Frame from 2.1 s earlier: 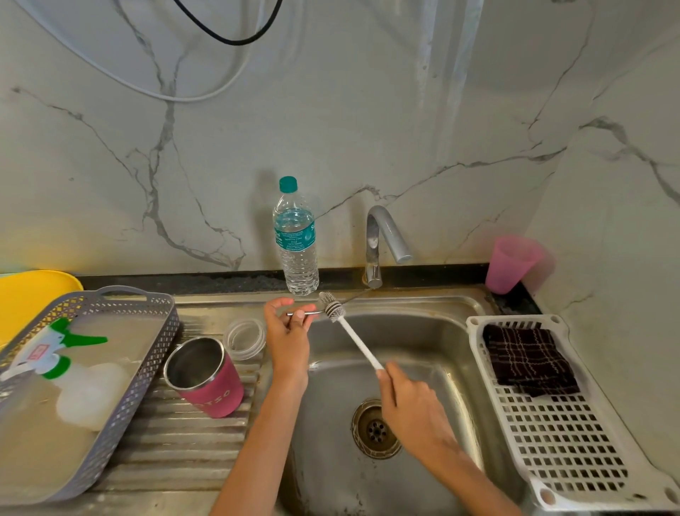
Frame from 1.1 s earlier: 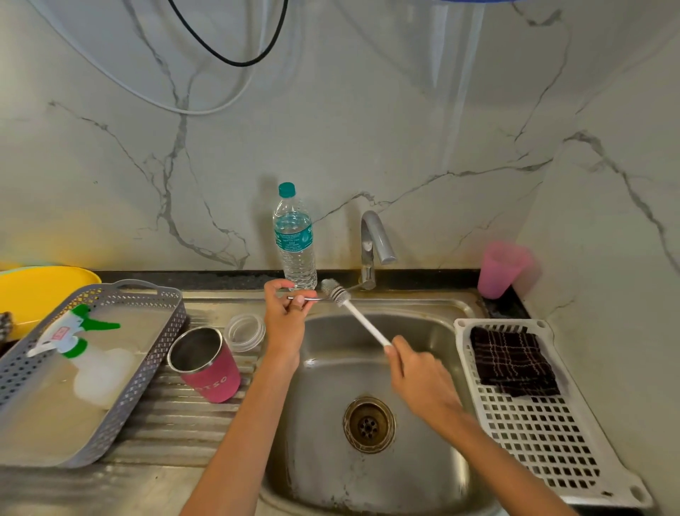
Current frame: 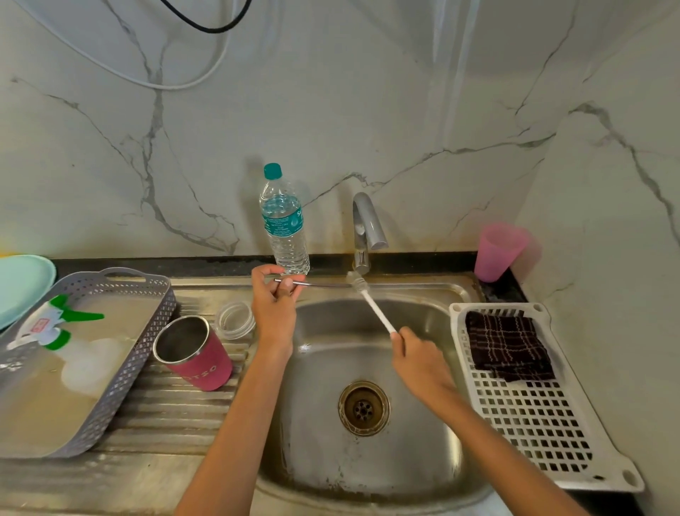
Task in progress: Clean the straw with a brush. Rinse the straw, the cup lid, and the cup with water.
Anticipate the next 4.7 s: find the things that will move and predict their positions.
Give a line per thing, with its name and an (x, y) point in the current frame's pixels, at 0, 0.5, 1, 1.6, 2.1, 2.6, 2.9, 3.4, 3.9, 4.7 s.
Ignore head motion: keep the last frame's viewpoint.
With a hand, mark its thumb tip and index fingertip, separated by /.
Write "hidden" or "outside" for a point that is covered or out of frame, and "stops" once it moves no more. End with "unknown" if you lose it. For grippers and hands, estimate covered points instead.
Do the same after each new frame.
bent metal straw: (316, 284) (264, 258) (255, 278) (255, 294) (244, 299) stops
white bottle brush with grey handle: (397, 337) (388, 336) (386, 343) (389, 353) (387, 350) (398, 343) (404, 325) (451, 272) (574, 139) (517, 198)
left hand: (286, 285)/(283, 271) (263, 262)/(263, 251) (283, 284)/(291, 247) (282, 293)/(289, 275) (276, 298)/(285, 277) (310, 299)/(306, 286) (330, 316)/(323, 304) (369, 300)/(369, 294) (428, 261)/(430, 260) (416, 265)/(417, 267)
right hand: (394, 329)/(397, 347) (385, 328)/(391, 348) (384, 335)/(389, 357) (385, 342)/(384, 356) (380, 340)/(371, 338) (396, 335)/(377, 333) (403, 335)/(390, 328) (438, 273)/(438, 275) (559, 141)/(556, 140) (510, 199)/(520, 189)

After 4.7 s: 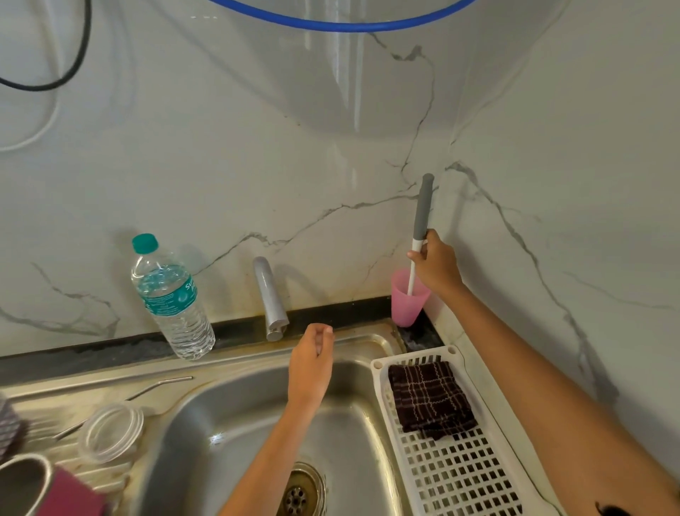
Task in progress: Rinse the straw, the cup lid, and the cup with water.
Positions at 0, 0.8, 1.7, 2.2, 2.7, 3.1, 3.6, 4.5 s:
bent metal straw: (127, 400) (127, 400) (123, 399) (141, 377) (219, 390) (247, 394) (263, 399) (276, 418)
left hand: (329, 329)/(331, 329) (259, 375)/(266, 373) (173, 418)/(180, 414) (176, 397)/(186, 393) (217, 380)/(225, 379) (251, 383)/(263, 386) (269, 392)/(281, 393) (277, 396)/(292, 404)
right hand: (410, 249)/(417, 239) (396, 271)/(397, 252) (185, 379)/(188, 382) (208, 364)/(206, 371) (270, 391)/(270, 391) (268, 321)/(278, 316) (262, 325)/(270, 318) (280, 353)/(270, 357)

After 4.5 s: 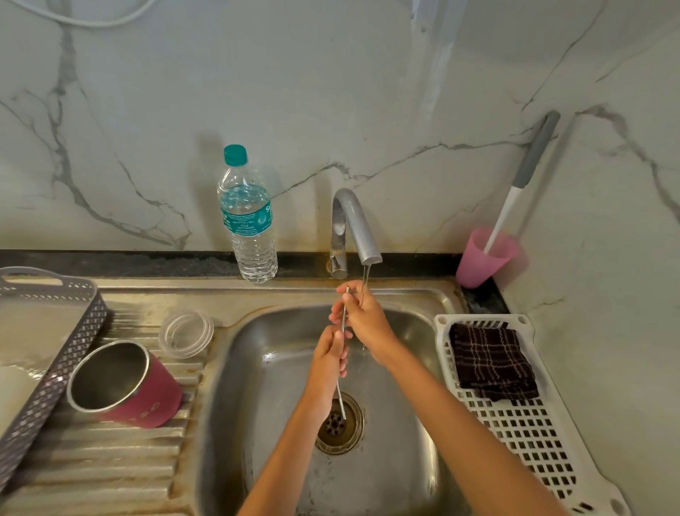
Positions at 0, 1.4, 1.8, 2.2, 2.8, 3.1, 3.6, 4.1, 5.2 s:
bent metal straw: (342, 351) (348, 334) (358, 342) (360, 334) (356, 336) (346, 329) (323, 321) (355, 349) (361, 343)
left hand: (341, 331)/(354, 341) (347, 333)/(359, 345) (362, 348)/(371, 354) (360, 342)/(373, 356) (353, 350)/(365, 358) (337, 342)/(347, 345) (292, 318)/(292, 316) (364, 326)/(368, 314) (365, 314)/(370, 305)
right hand: (348, 291)/(339, 293) (356, 286)/(342, 286) (355, 271)/(343, 295) (357, 267)/(346, 282) (357, 274)/(344, 294) (364, 297)/(354, 292) (374, 331)/(375, 323) (358, 356)/(348, 349) (360, 334)/(351, 332)

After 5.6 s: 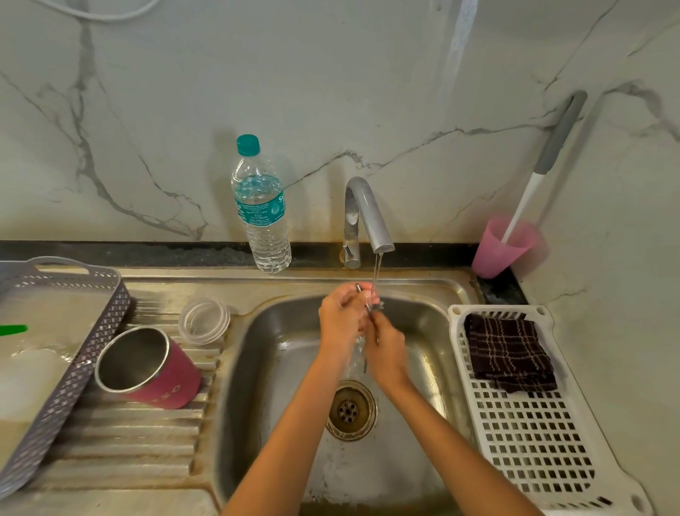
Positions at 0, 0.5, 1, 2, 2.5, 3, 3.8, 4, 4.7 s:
bent metal straw: (373, 325) (334, 322) (236, 283) (229, 286) stops
clear round cup lid: (204, 320) (204, 320) (204, 320) (240, 314) (355, 325) (352, 312) (352, 319) (348, 314) (356, 321)
left hand: (367, 295)/(372, 288) (291, 306)/(303, 312) (246, 336)/(268, 339) (261, 338)/(288, 340) (335, 305)/(362, 311) (351, 290)/(361, 297) (352, 297)/(373, 302) (335, 291)/(360, 299) (356, 298)/(373, 314)
right hand: (367, 320)/(358, 321) (347, 343)/(344, 342) (263, 284)/(252, 279) (257, 304)/(254, 304) (369, 316)/(370, 306) (365, 322)/(354, 317) (354, 312)/(347, 307) (347, 334)/(349, 331) (371, 300)/(372, 295)

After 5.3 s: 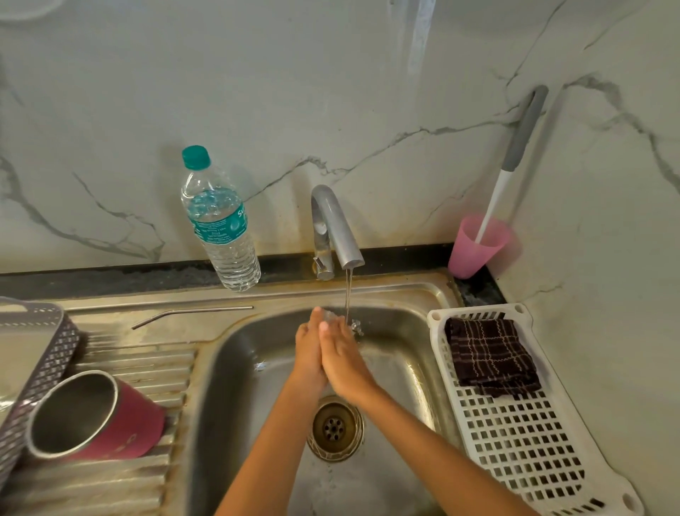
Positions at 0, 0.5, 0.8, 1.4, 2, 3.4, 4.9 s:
clear round cup lid: (328, 328) (333, 344) (334, 341) (335, 340) (336, 349) (265, 351) (171, 346)
pink steel tumbler: (97, 417) (97, 417) (97, 417) (97, 417) (97, 417) (97, 417) (250, 347)
left hand: (324, 313)/(334, 322) (335, 316)/(353, 328) (316, 317)/(338, 327) (316, 328)/(337, 332) (313, 312)/(331, 328) (229, 352)/(261, 348) (262, 390)/(278, 387)
right hand: (320, 321)/(320, 317) (338, 318)/(342, 313) (332, 311)/(322, 329) (334, 311)/(332, 329) (331, 315)/(326, 330) (259, 381)/(264, 319) (249, 363)/(272, 314)

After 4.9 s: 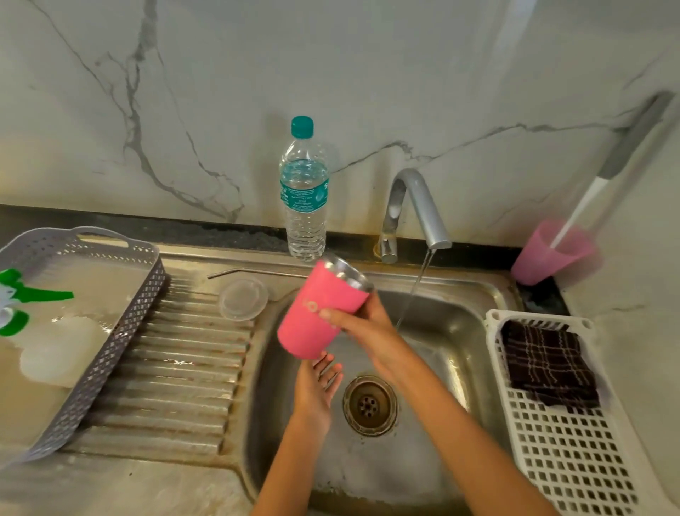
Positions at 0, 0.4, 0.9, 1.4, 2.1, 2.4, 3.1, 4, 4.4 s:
pink steel tumbler: (323, 309) (397, 312) (398, 312) (400, 335) (402, 322) (387, 321) (384, 316) (379, 324) (382, 335)
left hand: (316, 354)/(331, 354) (414, 350)/(378, 308) (425, 325)/(389, 284) (422, 335)/(410, 305) (424, 343)/(406, 292) (403, 309)/(379, 293) (399, 299)/(379, 288) (389, 298)/(385, 301) (387, 300)/(391, 311)
right hand: (321, 323)/(341, 284) (415, 302)/(398, 303) (420, 298)/(396, 302) (398, 281)/(416, 270) (411, 281)/(398, 287) (410, 297)/(395, 291) (415, 299)/(398, 303) (390, 302)/(392, 290) (388, 304)/(388, 294)

